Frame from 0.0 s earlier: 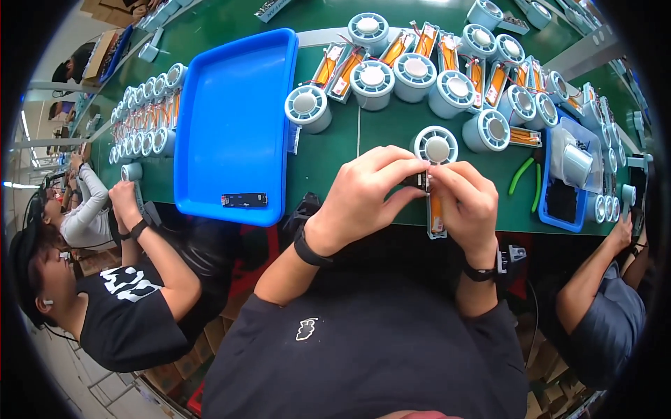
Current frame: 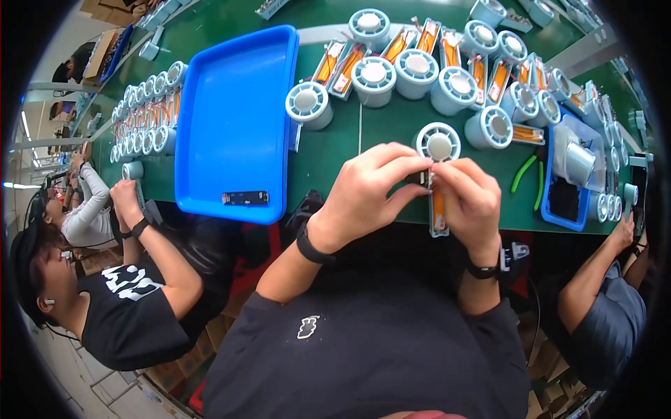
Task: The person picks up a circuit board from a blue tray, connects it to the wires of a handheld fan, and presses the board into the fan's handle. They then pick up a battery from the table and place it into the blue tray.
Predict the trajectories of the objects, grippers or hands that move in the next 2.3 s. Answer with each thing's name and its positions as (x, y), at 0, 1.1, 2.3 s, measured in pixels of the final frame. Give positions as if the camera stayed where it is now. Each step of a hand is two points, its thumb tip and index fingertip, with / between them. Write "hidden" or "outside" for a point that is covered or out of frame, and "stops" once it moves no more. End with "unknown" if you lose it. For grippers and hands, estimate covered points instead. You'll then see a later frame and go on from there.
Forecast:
black circuit board: (420, 178) (476, 140) hidden
left hand: (417, 189)/(426, 163) (473, 157)/(463, 145) (458, 139)/(457, 124)
right hand: (438, 173)/(436, 165) (480, 131)/(481, 127) (461, 125)/(460, 112)

